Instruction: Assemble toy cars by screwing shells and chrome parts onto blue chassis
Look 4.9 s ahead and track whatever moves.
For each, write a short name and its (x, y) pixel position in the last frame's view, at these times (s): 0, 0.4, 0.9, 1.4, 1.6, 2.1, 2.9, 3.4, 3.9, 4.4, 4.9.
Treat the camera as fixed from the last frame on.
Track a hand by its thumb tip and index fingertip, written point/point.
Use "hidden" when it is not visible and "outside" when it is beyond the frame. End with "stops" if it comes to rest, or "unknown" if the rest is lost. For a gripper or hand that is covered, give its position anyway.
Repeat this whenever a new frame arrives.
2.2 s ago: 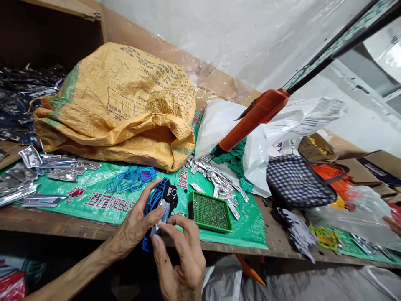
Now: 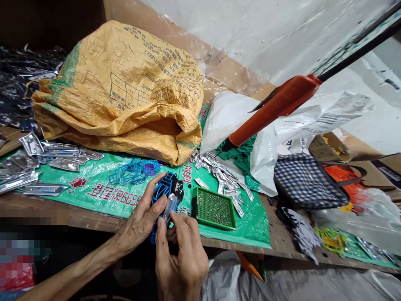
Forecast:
blue and black toy car chassis: (164, 201) (162, 200) (162, 206) (179, 210) (176, 210) (177, 209) (174, 212) (179, 210) (179, 195) stops
chrome side panel: (169, 207) (165, 205) (162, 203) hidden hidden hidden hidden (184, 215) (175, 191) stops
orange electric screwdriver: (271, 111) (271, 111) (271, 111) (271, 111) (271, 111) (271, 111) (297, 134) (292, 160) (280, 159) (281, 160) (277, 161)
left hand: (165, 193)/(163, 172) (167, 197)/(163, 172) (166, 194)/(165, 175) (175, 222)/(183, 176) (168, 217)/(181, 182) (169, 215)/(179, 201) (167, 216)/(176, 198) (172, 216)/(183, 206) (182, 192)/(186, 186) (182, 193)/(186, 179) (180, 194)/(181, 190)
right hand: (165, 223)/(170, 213) (159, 224)/(164, 210) (168, 224)/(165, 208) (181, 217)/(197, 196) (175, 215)/(191, 194) (227, 190)/(229, 181) (252, 139)/(263, 129) (239, 159)/(253, 151) (236, 160)/(246, 159) (237, 162)/(248, 156) (233, 165)/(249, 153)

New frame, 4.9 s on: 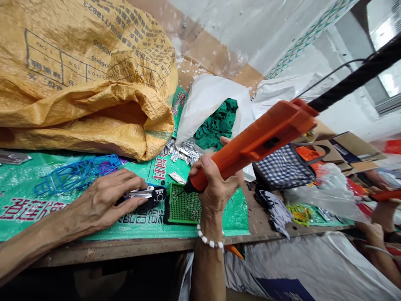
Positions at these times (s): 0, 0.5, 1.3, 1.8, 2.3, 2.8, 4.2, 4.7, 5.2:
orange electric screwdriver: (251, 145) (252, 145) (260, 144) (255, 144) (258, 139) hidden hidden hidden (271, 150)
right hand: (202, 154)/(223, 137) (204, 155)/(232, 134) (205, 156)/(232, 135) (201, 157)/(226, 136) (202, 153)/(226, 136) (197, 124)/(232, 88) (158, 130)/(187, 107) (194, 143)/(232, 112) (201, 161)/(231, 140)

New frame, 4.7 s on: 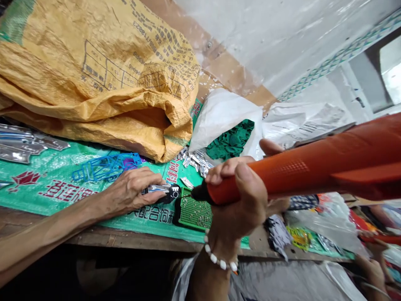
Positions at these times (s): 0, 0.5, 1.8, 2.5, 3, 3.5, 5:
orange electric screwdriver: (304, 168) (293, 171) (280, 164) (277, 166) (290, 168) (278, 147) (261, 136)
right hand: (232, 160)/(265, 140) (226, 174)/(252, 159) (218, 171)/(241, 158) (218, 171)/(242, 158) (229, 166)/(255, 154) (218, 140)/(252, 113) (177, 139)/(201, 124)

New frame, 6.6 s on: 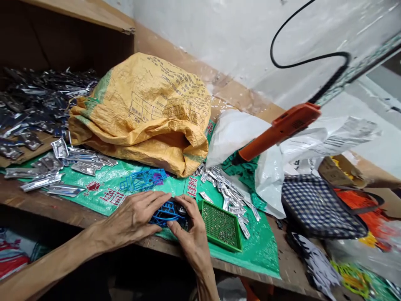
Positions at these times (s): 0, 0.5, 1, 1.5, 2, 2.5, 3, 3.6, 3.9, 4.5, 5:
blue and black toy car chassis: (169, 215) (170, 221) (172, 223) (174, 224) (165, 222) (165, 222) (165, 216) (165, 220) (167, 219) (168, 217) (170, 213)
chrome side panel: hidden hidden hidden hidden (180, 217) (182, 224) (186, 213) (190, 219) (188, 232) (181, 224) (185, 225)
left hand: (158, 224)/(172, 197) (164, 229)/(163, 217) unknown

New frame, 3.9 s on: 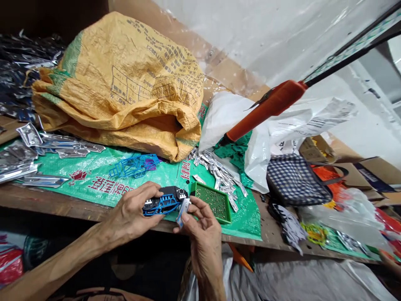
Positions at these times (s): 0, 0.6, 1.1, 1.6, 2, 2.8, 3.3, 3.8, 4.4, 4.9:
blue and black toy car chassis: (163, 201) (163, 200) (166, 196) (164, 195) (164, 195) (166, 189) (167, 194) (167, 195) (164, 191) (164, 192)
chrome side panel: (184, 212) (177, 205) (180, 206) (174, 206) (172, 207) (175, 199) (171, 197) (169, 195) (164, 192) (166, 192)
left hand: (160, 206)/(164, 199) (171, 194)/(170, 181) (163, 188)/(161, 173) (156, 189)/(157, 172) (157, 190)/(157, 172) (166, 196)/(161, 186) (168, 200)/(165, 188) (167, 198)/(164, 186) (164, 196)/(162, 182) (165, 195)/(161, 180)
right hand: (184, 210)/(191, 197) (178, 203)/(180, 191) (180, 206)/(183, 196) (173, 210)/(175, 199) (175, 211)/(173, 206) (179, 194)/(176, 201) (174, 193)/(172, 203) (171, 195)/(179, 188) (167, 195)/(166, 196) (171, 199)/(171, 192)

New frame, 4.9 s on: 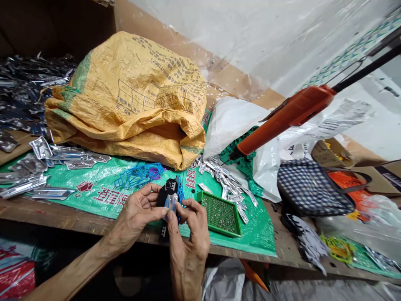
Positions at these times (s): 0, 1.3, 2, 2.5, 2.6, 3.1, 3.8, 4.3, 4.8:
blue and black toy car chassis: (169, 205) (174, 210) (171, 213) (172, 213) (171, 212) (173, 213) (176, 215) (177, 214) hidden
chrome side panel: (171, 205) (170, 213) (172, 214) (173, 213) (172, 213) (173, 212) (176, 215) (178, 215) hidden
orange electric screwdriver: (283, 120) (283, 120) (283, 120) (283, 120) (283, 120) (283, 120) (322, 151) (342, 146) (298, 159)
left hand: (170, 208)/(166, 191) (175, 219)/(177, 198) (173, 218)/(168, 215) (174, 219)/(174, 214) (174, 219)/(176, 213) (175, 216)/(178, 213) (178, 216)/(177, 210) (181, 217)/(179, 215) unknown
right hand: (176, 212)/(176, 206) (176, 212)/(177, 205) (178, 220)/(181, 208) (178, 218)/(182, 204) (178, 218)/(182, 203) (253, 170)/(273, 163) (257, 161)/(270, 155) (290, 153)/(289, 150) (250, 161)/(251, 164)

